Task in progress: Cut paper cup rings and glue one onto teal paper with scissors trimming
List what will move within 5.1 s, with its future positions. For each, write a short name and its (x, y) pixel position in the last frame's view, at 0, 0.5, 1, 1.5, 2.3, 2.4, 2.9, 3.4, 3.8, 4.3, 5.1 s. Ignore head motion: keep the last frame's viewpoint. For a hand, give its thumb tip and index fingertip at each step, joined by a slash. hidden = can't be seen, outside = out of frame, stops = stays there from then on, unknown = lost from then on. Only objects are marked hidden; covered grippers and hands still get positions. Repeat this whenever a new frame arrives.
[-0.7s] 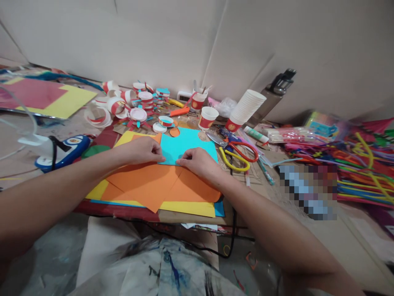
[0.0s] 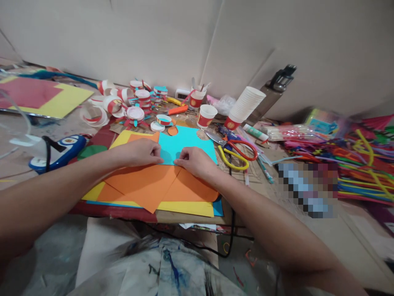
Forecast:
left hand: (162, 160)/(153, 160) (163, 160)/(167, 157) (163, 160)/(176, 163) (162, 160)/(175, 165) (174, 168)/(184, 164) (172, 168)/(186, 164) (171, 167)/(187, 164) (176, 169)/(186, 168) (187, 172)/(194, 166) (187, 171)/(196, 165) (187, 172)/(198, 169)
right hand: (175, 161)/(181, 163) (175, 162)/(181, 162) (184, 160)/(190, 163) (184, 161)/(191, 162) (198, 160)/(205, 165) (197, 159)/(204, 165) (197, 162)/(204, 166) (197, 163)/(201, 164) (207, 154)/(209, 161) (207, 162)/(214, 167) (207, 166)/(210, 165)

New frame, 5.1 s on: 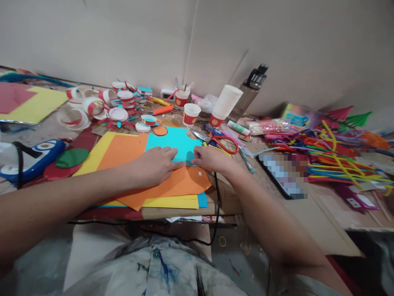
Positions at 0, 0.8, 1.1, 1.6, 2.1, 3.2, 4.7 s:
teal paper sheet with round cutouts: (174, 146) (173, 145) (173, 145) (175, 144) (174, 146) (173, 146) (161, 134)
left hand: (173, 168)/(184, 166) (178, 168)/(193, 164) (178, 169)/(192, 164) (179, 170)/(193, 166) (177, 168)/(191, 164) (173, 171)/(175, 169) (167, 146)/(169, 157)
right hand: (193, 162)/(196, 161) (199, 159)/(198, 160) (199, 161)/(199, 162) (203, 163)/(202, 165) (201, 169)/(199, 173) (188, 173)/(192, 174) (174, 159)/(172, 159)

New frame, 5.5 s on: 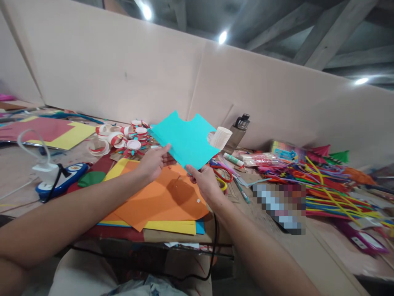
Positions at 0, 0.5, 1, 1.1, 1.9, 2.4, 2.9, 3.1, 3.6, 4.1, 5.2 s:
teal paper sheet with round cutouts: (186, 141) (182, 143) (181, 144) (182, 144) (145, 115) (181, 138) (187, 143) (189, 145) (194, 144) (185, 147) (190, 146)
left hand: (171, 144)/(172, 149) (155, 138)/(159, 142) (149, 133)/(152, 137) (152, 132)/(157, 141) (150, 138)/(146, 140) (178, 159)/(173, 163) (167, 147)/(163, 154) (161, 143)/(160, 148) (151, 134)/(162, 145) (179, 167)/(178, 170) (181, 165)/(180, 170)
right hand: (185, 165)/(192, 172) (178, 172)/(182, 178) (176, 172)/(179, 179) (177, 171)/(180, 178) (212, 175)/(214, 170) (177, 164)/(177, 175) (180, 167)/(181, 183) (181, 170)/(183, 186) (187, 169)/(187, 185) (181, 173)/(183, 187) (184, 169)/(186, 185)

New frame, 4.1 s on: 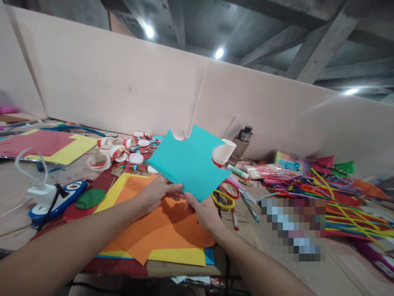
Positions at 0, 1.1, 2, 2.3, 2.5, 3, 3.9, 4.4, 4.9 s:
teal paper sheet with round cutouts: (191, 163) (196, 162) (198, 160) (196, 160) (196, 162) (198, 161) (205, 159) (197, 161) (199, 161)
left hand: (186, 186)/(184, 188) (187, 183)/(185, 187) (159, 152)/(160, 159) (180, 175)/(180, 179) (185, 182)/(183, 186) (179, 173)/(177, 181) (149, 147)/(160, 159) (182, 182)/(180, 186) (180, 174)/(177, 184)

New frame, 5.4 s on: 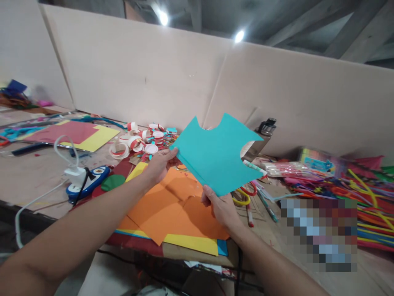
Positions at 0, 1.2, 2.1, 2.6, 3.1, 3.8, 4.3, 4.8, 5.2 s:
teal paper sheet with round cutouts: (215, 154) (204, 148) (181, 137) (178, 135) (182, 137) (192, 144) (194, 145) (193, 141) (176, 136)
scissors with yellow and red handles: (243, 192) (243, 192) (243, 192) (227, 181) (226, 175) (219, 175) (218, 177) (225, 177) (217, 176)
left hand: (180, 150)/(179, 158) (196, 176)/(193, 177) (179, 154)/(174, 156) (174, 150)/(172, 151) (181, 154)/(177, 151) (199, 172)/(194, 175) (176, 143)/(177, 155) (204, 174)/(201, 175) (182, 153)/(179, 152)
right hand: (204, 184)/(204, 202) (200, 183)/(195, 195) (235, 188)/(230, 178) (240, 188)/(233, 176) (218, 182)/(219, 166) (207, 177)/(217, 170) (209, 177)/(220, 172) (210, 176)/(219, 169) (208, 178)/(213, 168)

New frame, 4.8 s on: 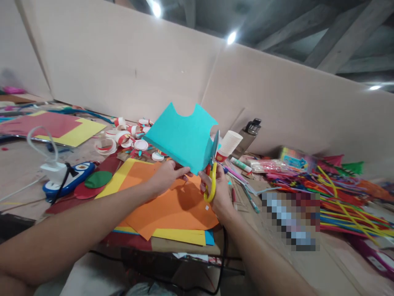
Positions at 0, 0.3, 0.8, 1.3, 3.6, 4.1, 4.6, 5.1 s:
teal paper sheet with round cutouts: (183, 137) (167, 131) (165, 124) (176, 132) (178, 130) stops
scissors with yellow and red handles: (213, 169) (206, 169) (203, 180) (200, 185) hidden hidden hidden (195, 182)
left hand: (194, 169)/(191, 170) (173, 149)/(170, 148) (171, 147)/(169, 148) (179, 156)/(176, 155) stops
right hand: (199, 171)/(209, 165) (198, 173)/(203, 163) (194, 183)/(194, 179) (190, 187)/(187, 186) unknown

